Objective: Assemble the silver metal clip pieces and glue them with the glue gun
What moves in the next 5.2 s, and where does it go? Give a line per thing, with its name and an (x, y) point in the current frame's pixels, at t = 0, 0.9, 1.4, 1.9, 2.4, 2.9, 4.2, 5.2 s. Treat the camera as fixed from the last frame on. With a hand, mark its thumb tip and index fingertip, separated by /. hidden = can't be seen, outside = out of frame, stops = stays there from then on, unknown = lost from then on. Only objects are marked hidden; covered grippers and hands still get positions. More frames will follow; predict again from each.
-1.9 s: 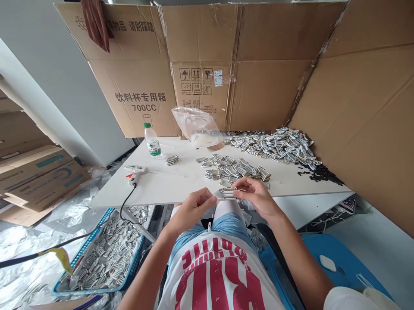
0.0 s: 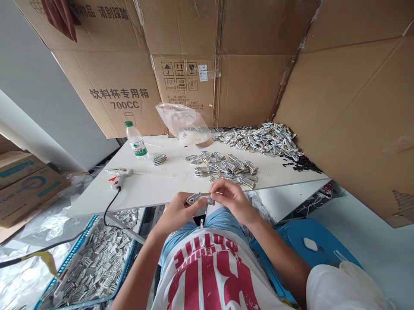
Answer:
silver metal clip: (197, 197) (245, 180) (236, 181) (247, 182) stops
left hand: (206, 199)/(190, 212) (202, 190)/(187, 210) (204, 194)/(189, 212) (200, 189)/(190, 211) (201, 189)/(194, 204) (201, 190)/(197, 201) (208, 198)/(195, 209) (210, 197)/(200, 209)
right hand: (211, 196)/(213, 194) (240, 180)/(242, 182) (233, 181)/(236, 184) (264, 162)/(263, 162) (265, 154)/(270, 154) (267, 156)/(271, 157) (216, 204)/(213, 192) (212, 205)/(209, 197)

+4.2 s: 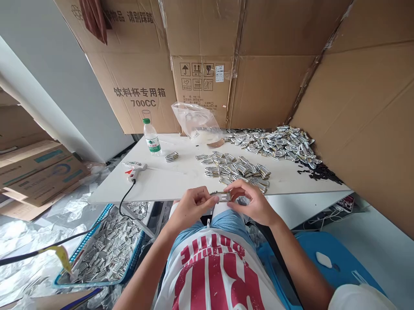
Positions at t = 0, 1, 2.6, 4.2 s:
silver metal clip: (221, 196) (218, 196) (210, 195) (262, 180)
right hand: (227, 204)/(225, 192) (223, 204)/(220, 196) (220, 205)/(218, 203) (269, 183)/(268, 183)

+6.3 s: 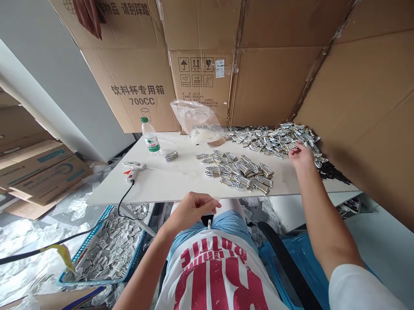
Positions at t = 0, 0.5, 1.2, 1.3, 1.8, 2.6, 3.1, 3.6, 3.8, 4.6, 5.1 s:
silver metal clip: (295, 152) (273, 172) (229, 198) (228, 197) (223, 192) (220, 193) (209, 191) (214, 189) (241, 168) (228, 155) hidden
left hand: (219, 202)/(220, 210) (221, 200)/(213, 213) (221, 200)/(219, 219) (220, 199)/(218, 218) (224, 201)/(221, 222) (222, 200)/(208, 215) (216, 193)/(209, 202) (216, 194)/(212, 199) (212, 190)/(211, 193) (214, 194)/(211, 204) (205, 191)/(205, 193)
right hand: (297, 138)/(298, 141) (278, 170)/(281, 172) (234, 197)/(240, 194) (233, 195)/(239, 193) (228, 195)/(226, 181) (224, 197)/(222, 187) (221, 201)/(216, 196) (218, 201)/(215, 198) (242, 174)/(242, 174) (229, 155)/(230, 154) (251, 147)/(254, 144)

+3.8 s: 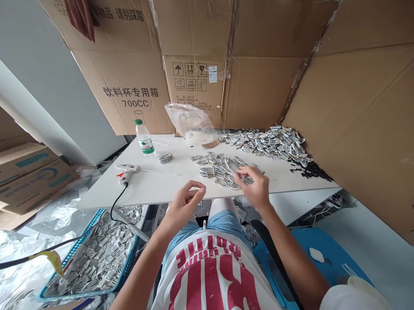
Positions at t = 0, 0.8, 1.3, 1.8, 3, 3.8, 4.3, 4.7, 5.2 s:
silver metal clip: (234, 168) (222, 157) hidden hidden hidden hidden hidden hidden hidden
silver metal clip: hidden hidden hidden hidden (280, 164) (220, 200) (218, 203) (216, 205) (210, 206)
left hand: (206, 188)/(206, 192) (208, 192)/(206, 202) (200, 190)/(200, 192) (205, 199)/(212, 201) (204, 202)/(203, 215) (211, 203)/(211, 203) (210, 200)/(205, 200) (209, 199)/(207, 200) (209, 204)/(206, 203)
right hand: (234, 174)/(235, 174) (222, 157)/(224, 156) (244, 149)/(246, 146) (267, 154)/(271, 152) (269, 163)/(274, 160) (222, 204)/(220, 200) (219, 208)/(216, 205) (218, 210)/(216, 208) (212, 215)/(210, 211)

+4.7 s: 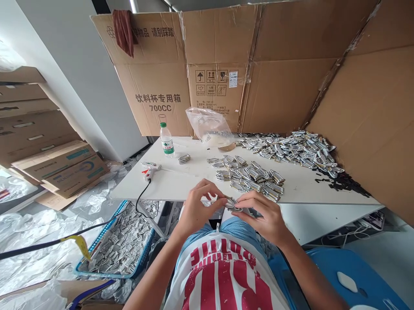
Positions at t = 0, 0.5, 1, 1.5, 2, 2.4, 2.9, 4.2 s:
silver metal clip: (235, 206) (229, 206) (229, 203) (299, 186) (291, 192) stops
left hand: (227, 199)/(225, 200) (227, 204)/(224, 203) (228, 202)/(226, 198) (223, 195)/(220, 197) (219, 195)/(218, 198) (212, 186)/(210, 180) (215, 188)/(214, 180) (198, 190)/(205, 183)
right hand: (236, 211)/(234, 209) (230, 215)/(228, 211) (232, 210)/(228, 207) (294, 187)/(303, 195) (290, 192)/(292, 196) (295, 190)/(294, 191) (256, 198)/(253, 199) (214, 192)/(210, 188)

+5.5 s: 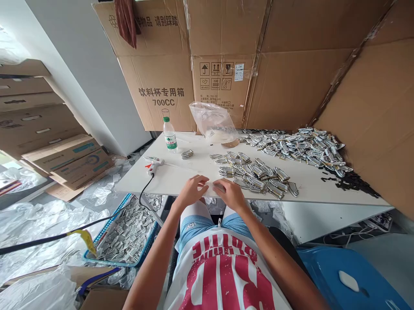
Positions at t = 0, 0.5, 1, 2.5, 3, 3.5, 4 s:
right hand: (214, 187)/(213, 186) (216, 187)/(213, 187) (215, 188)/(212, 185) (219, 185)/(219, 188) stops

